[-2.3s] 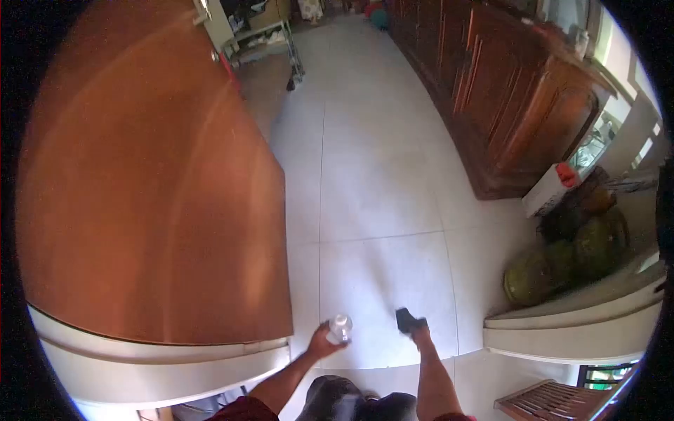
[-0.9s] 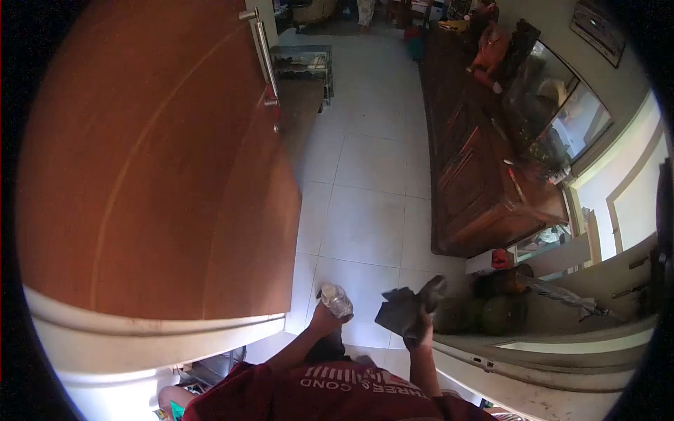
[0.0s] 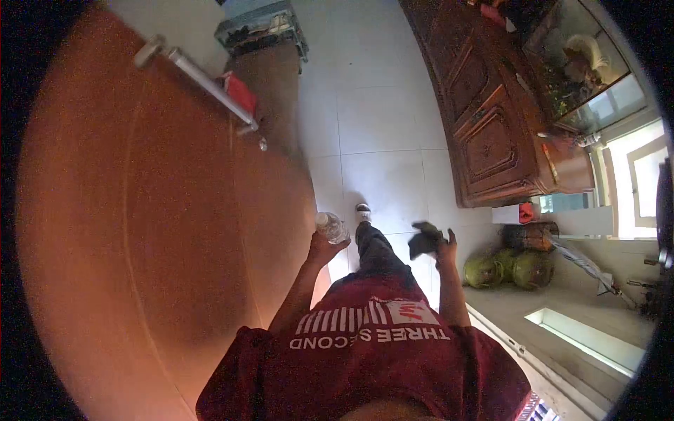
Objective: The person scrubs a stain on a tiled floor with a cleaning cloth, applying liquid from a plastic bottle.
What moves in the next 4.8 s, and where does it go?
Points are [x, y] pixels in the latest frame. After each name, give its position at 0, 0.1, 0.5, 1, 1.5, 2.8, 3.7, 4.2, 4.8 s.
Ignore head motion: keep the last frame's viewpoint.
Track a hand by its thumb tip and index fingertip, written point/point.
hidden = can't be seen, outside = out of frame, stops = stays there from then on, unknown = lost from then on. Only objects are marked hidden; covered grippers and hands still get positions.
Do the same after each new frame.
clear plastic bottle: [332, 227] [334, 208] [330, 112] [338, 65] [326, 34] [345, 69] stops
dark green cleaning cloth: [424, 240] [417, 210] [434, 111] [426, 22] outside [376, 72] stops
left hand: [350, 242]/[338, 225] [348, 221]/[338, 204] [347, 124]/[335, 108] [344, 74]/[337, 63] [335, 37]/[321, 32] [351, 70]/[343, 67] [353, 64]/[346, 63] stops
right hand: [438, 233]/[447, 228] [435, 204]/[443, 203] [464, 101]/[443, 93] [452, 14]/[436, 12] outside [380, 63]/[378, 67] stops

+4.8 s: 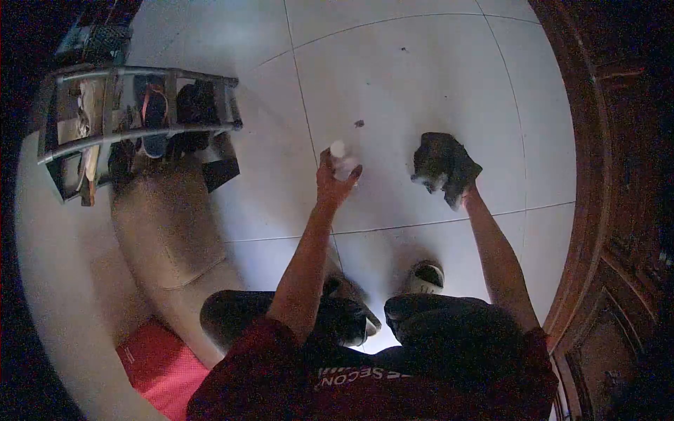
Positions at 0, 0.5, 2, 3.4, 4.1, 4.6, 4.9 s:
clear plastic bottle: [341, 162] [307, 190] [416, 56] [455, 127] [452, 127] [445, 109] [452, 111]
dark green cleaning cloth: [445, 166] [442, 173] [449, 92] [452, 169] [465, 176] [465, 153] [454, 163]
left hand: [359, 167]/[338, 147] [326, 189]/[301, 179] [363, 213]/[327, 163] [365, 214]/[327, 163] [364, 218]/[327, 169] [360, 214]/[324, 165] [362, 214]/[325, 165]
right hand: [446, 148]/[441, 139] [432, 159]/[426, 149] [428, 78]/[444, 63] [445, 148]/[459, 129] [453, 155]/[469, 139] [450, 131]/[469, 114] [446, 140]/[459, 121]

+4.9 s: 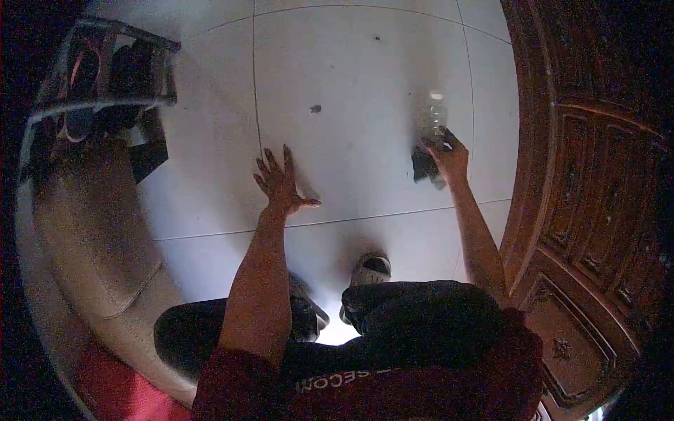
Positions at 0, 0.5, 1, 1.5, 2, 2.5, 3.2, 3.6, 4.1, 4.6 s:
clear plastic bottle: [434, 118] [365, 164] [380, 135] [369, 82] [395, 123] [345, 178] [259, 178] [266, 181] [349, 200] [361, 177]
dark green cleaning cloth: [425, 166] [386, 196] [393, 175] [406, 118] [410, 171] [375, 209] [433, 165] [439, 182] [445, 177] [441, 190]
left hand: [319, 205]/[284, 147] [317, 205]/[285, 147] [322, 204]/[294, 147] [324, 206]/[299, 147] unknown
right hand: [424, 144]/[436, 128] [366, 181]/[369, 155] [382, 156]/[395, 128] [384, 102]/[390, 75] [395, 146]/[409, 126] [351, 199]/[353, 166] [456, 156]/[425, 145] [477, 167]/[439, 155] [485, 168]/[450, 153] [478, 177]/[446, 166]

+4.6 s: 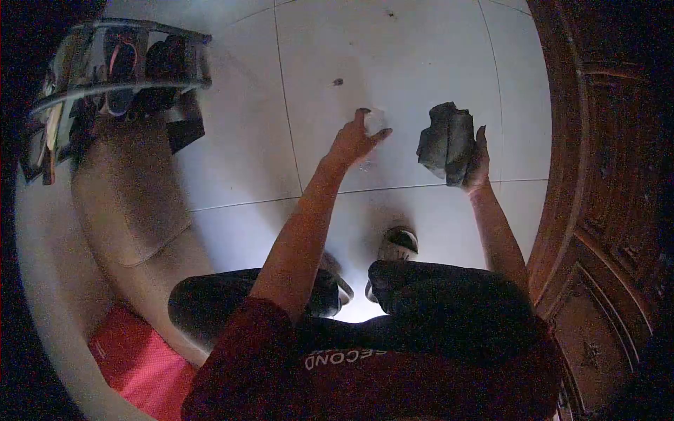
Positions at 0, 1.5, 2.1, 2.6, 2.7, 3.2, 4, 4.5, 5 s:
clear plastic bottle: [371, 139] [313, 164] [320, 165] stops
dark green cleaning cloth: [447, 143] [392, 149] [385, 149] [391, 159] [397, 160] [414, 145] [428, 133] [432, 145] [434, 136]
left hand: [391, 134]/[365, 115] [328, 170]/[304, 152] [373, 149]/[389, 148] [381, 154]/[382, 158] [390, 152]/[390, 151] [396, 152]/[397, 148] [422, 155]/[424, 136] [392, 143]/[369, 114] [403, 130]/[389, 120]
right hand: [483, 126]/[449, 118] [379, 148]/[379, 118] [387, 164]/[384, 156] [391, 188]/[387, 169] [395, 181]/[397, 162] [432, 142]/[418, 135] [450, 128]/[422, 125] [481, 133]/[445, 118] [459, 130]/[429, 121]

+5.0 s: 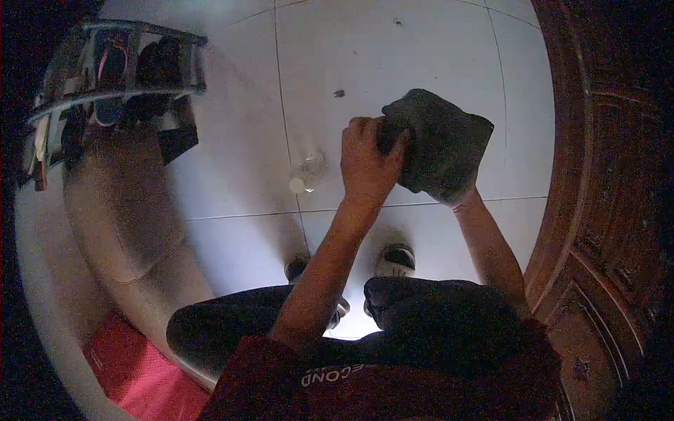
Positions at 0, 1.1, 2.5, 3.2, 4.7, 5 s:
dark green cleaning cloth: [436, 143] [447, 134] [315, 85] [337, 108] [334, 35] [360, 103]
left hand: [400, 136]/[383, 124] [382, 133]/[386, 142] [306, 152]/[257, 130] unknown
right hand: [466, 136]/[430, 124] [485, 136]/[454, 120] [305, 112]/[312, 78] [344, 123]/[334, 100] [344, 51]/[340, 38] [365, 125]/[353, 99]

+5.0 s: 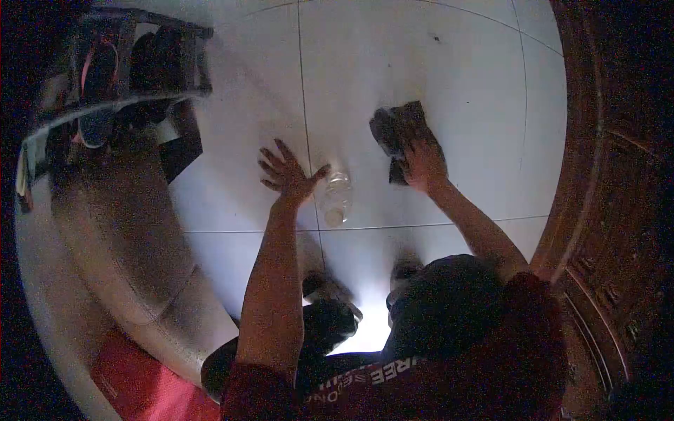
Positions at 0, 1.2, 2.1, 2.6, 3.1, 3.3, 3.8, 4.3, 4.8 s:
dark green cleaning cloth: [402, 135] [409, 133] [455, 114] [469, 95] [459, 99] [461, 119] [470, 74] [432, 43] [435, 33]
right hand: [405, 157]/[396, 130] [403, 160]/[405, 131] [453, 131]/[458, 106] [461, 111]/[467, 83] [447, 115]/[458, 91] [446, 129]/[457, 99] [471, 62]/[467, 58] [427, 57]/[420, 31] [437, 52]/[429, 33]

